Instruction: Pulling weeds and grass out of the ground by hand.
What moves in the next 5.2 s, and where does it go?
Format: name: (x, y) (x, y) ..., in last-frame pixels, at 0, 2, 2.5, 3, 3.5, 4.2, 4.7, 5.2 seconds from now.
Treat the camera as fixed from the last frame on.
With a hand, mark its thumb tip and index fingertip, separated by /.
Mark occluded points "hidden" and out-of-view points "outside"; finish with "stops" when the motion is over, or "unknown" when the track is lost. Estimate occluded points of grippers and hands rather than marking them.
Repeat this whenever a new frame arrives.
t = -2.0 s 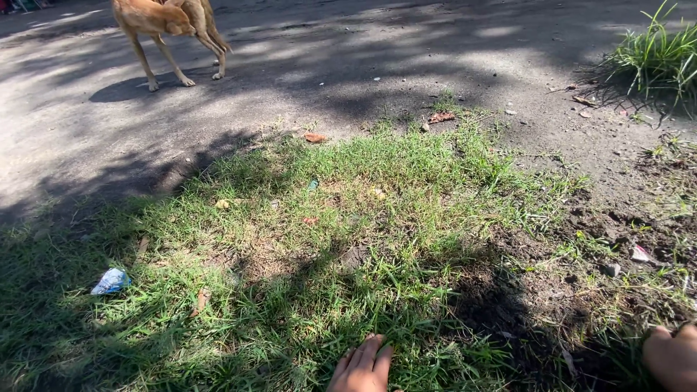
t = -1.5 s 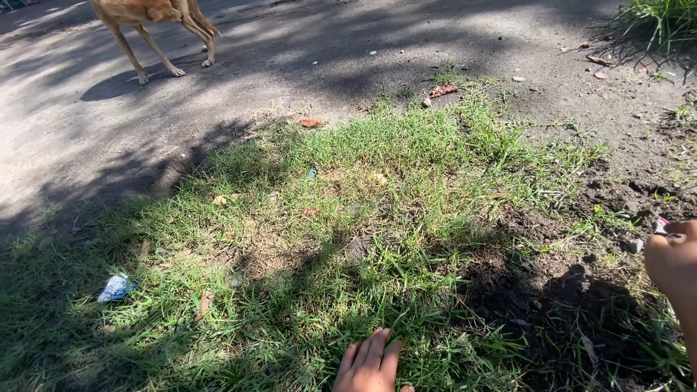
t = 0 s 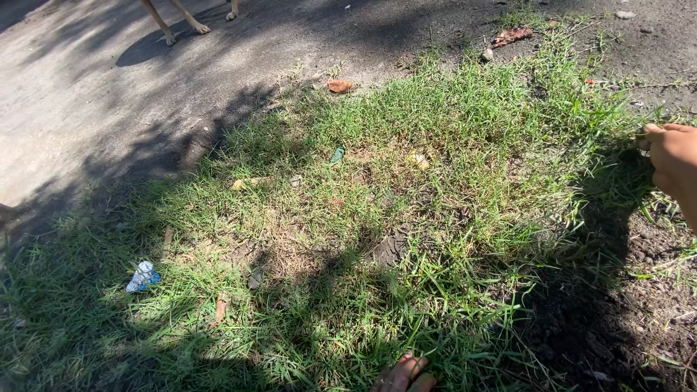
tuft of grass: (636, 137) (596, 176) hidden hidden hidden hidden hidden hidden
tuft of grass: (670, 146) (670, 146) (670, 146) (670, 146) (670, 146) (619, 152) (617, 161) (609, 158)
left hand: (430, 387)/(428, 373) (431, 383)/(429, 373) outside/(414, 367) outside/(416, 367) (414, 382)/(417, 371) (420, 389)/(421, 366) (413, 390)/(418, 373) (420, 388)/(418, 378)
right hand: (653, 125)/(657, 123) (619, 209)/(625, 202) unknown

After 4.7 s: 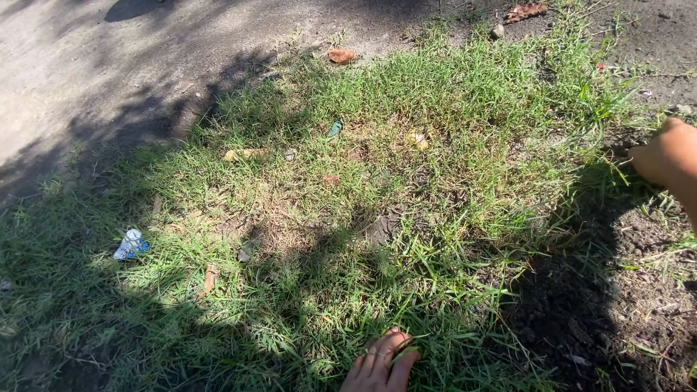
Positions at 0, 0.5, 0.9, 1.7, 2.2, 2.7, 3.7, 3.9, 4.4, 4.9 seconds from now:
tuft of grass: (629, 156) (623, 152) (619, 176) outside hidden hidden hidden hidden hidden hidden
clump of grass with soil: hidden hidden hidden (651, 267) (651, 267) (637, 252) (649, 252) (569, 259) (548, 251) (666, 288)
left hand: (409, 370)/(415, 354) (414, 368)/(413, 359) (411, 357)/(411, 351) outside outside outside outside outside outside outside
right hand: (624, 155)/(639, 169) (610, 158)/(634, 156) (606, 190)/(613, 201) outside outside (630, 260)/(646, 282) (630, 253)/(627, 261) (571, 270)/(583, 261) (548, 270)/(564, 263) (650, 316)/(663, 321)

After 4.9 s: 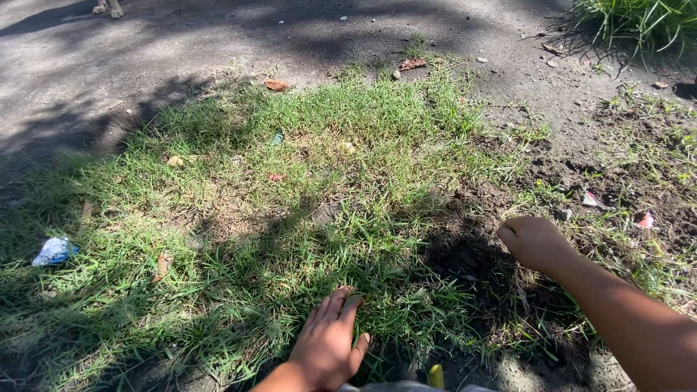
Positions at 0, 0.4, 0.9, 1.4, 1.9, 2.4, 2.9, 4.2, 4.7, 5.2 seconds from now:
clump of grass with soil: (505, 220) (600, 233) (663, 177) (605, 273) hidden hidden hidden hidden hidden hidden
handful of green and dry grass: hidden hidden hidden hidden hidden hidden (417, 201) (417, 201) (417, 200) (438, 226)
right hand: (498, 234)/(506, 240) (608, 237)/(605, 262) (685, 158)/(680, 185) (687, 196)/(681, 212) (577, 265)/(584, 249) (565, 267)/(559, 258) (585, 294)/(615, 270) (410, 222)/(418, 198) (412, 203)/(417, 218) (442, 229)/(444, 249)

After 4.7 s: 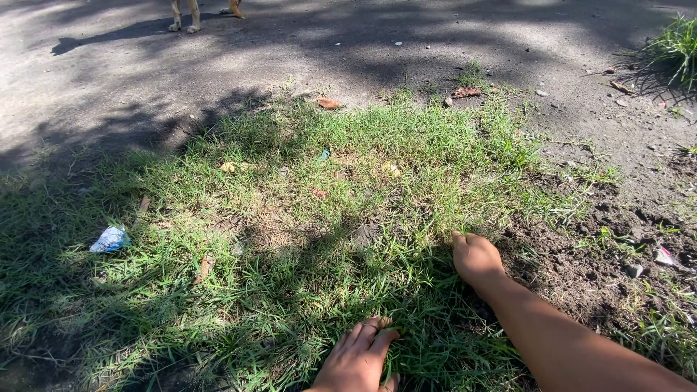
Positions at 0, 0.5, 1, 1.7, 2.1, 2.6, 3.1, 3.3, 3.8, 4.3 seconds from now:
handful of green and dry grass: (460, 229) (483, 261) (552, 279) (469, 195) (470, 185) (461, 199) (447, 209) (491, 254) (658, 343) hidden
left hand: (396, 377)/(391, 329) (397, 378)/(391, 330) (406, 371)/(392, 305) (368, 329)/(355, 286) (367, 323)/(356, 279) (365, 324)/(354, 279) (365, 330)/(353, 284) (367, 333)/(354, 286) (363, 336)/(349, 292) (364, 328)/(351, 287)
right hand: (455, 232)/(458, 249) (488, 265)/(489, 287) (557, 283)/(551, 314) (477, 210)/(474, 193) (472, 198)/(480, 197) (460, 195)/(476, 209) (459, 216)/(466, 222) (500, 250)/(506, 268) (666, 337)/outside (505, 215)/(495, 199)

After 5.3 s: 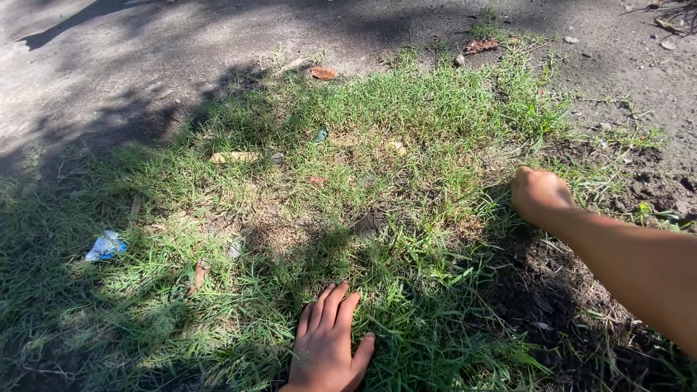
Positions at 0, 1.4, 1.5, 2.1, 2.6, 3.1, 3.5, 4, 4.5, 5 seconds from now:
handful of green and dry grass: (516, 170) (518, 200) (514, 208) (547, 182) (544, 185) (543, 184) (536, 190) (492, 211) (501, 237) outside
right hand: (515, 183)/(527, 189) (519, 207)/(526, 208) (510, 213)/(520, 217) (552, 187)/(560, 175) (541, 187)/(552, 185) (541, 187)/(544, 185) (533, 193)/(542, 194) (490, 218)/(506, 230) (497, 257)/(505, 278) outside

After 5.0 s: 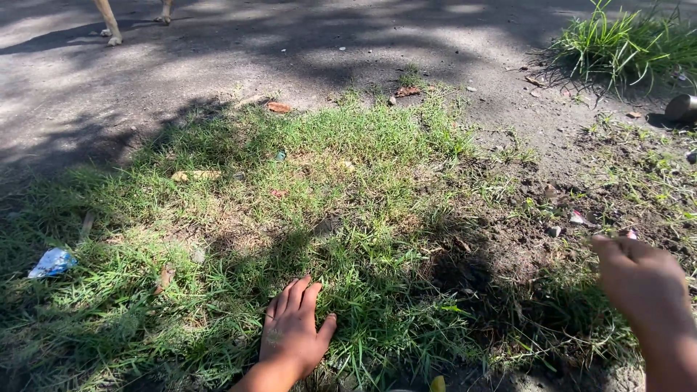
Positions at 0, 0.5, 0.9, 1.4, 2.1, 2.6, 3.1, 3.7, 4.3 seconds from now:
tuft of grass: (481, 183) (481, 183) (481, 183) (472, 179) (447, 202) (459, 181) (460, 186) (438, 207) (435, 222)
right hand: (599, 238)/(604, 252) (578, 212)/(589, 209) (474, 187)/(476, 164) (472, 179)/(485, 187) (446, 203)/(458, 211) (462, 181)/(463, 181) (457, 185)/(468, 193) (438, 207)/(449, 213) (427, 230)/(436, 241)

